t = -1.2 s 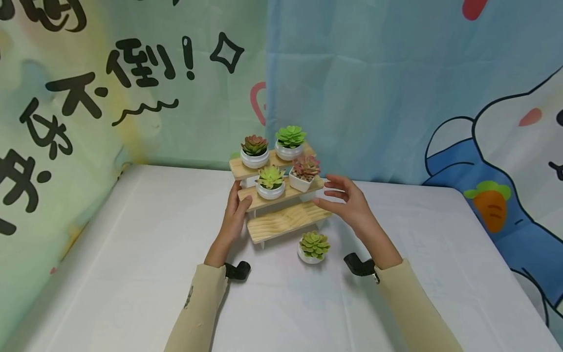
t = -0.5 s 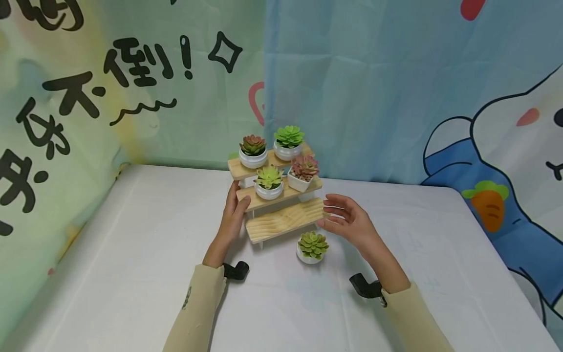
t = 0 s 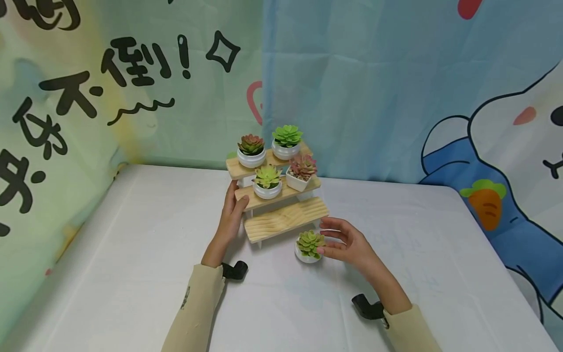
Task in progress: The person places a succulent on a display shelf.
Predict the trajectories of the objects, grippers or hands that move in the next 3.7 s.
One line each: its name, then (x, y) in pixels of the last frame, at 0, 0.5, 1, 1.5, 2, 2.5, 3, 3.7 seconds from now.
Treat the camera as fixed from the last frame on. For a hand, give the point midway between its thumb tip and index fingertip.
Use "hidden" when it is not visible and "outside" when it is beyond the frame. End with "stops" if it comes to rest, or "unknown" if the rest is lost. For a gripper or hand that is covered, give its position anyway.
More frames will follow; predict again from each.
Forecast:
green succulent in round white pot: (309, 246) (310, 246) (310, 246) (313, 246) (322, 245) (322, 236) (310, 218) (295, 209)
right hand: (336, 229) (329, 239) (325, 240) (327, 240) (337, 239) (337, 230) (327, 215) (312, 206)

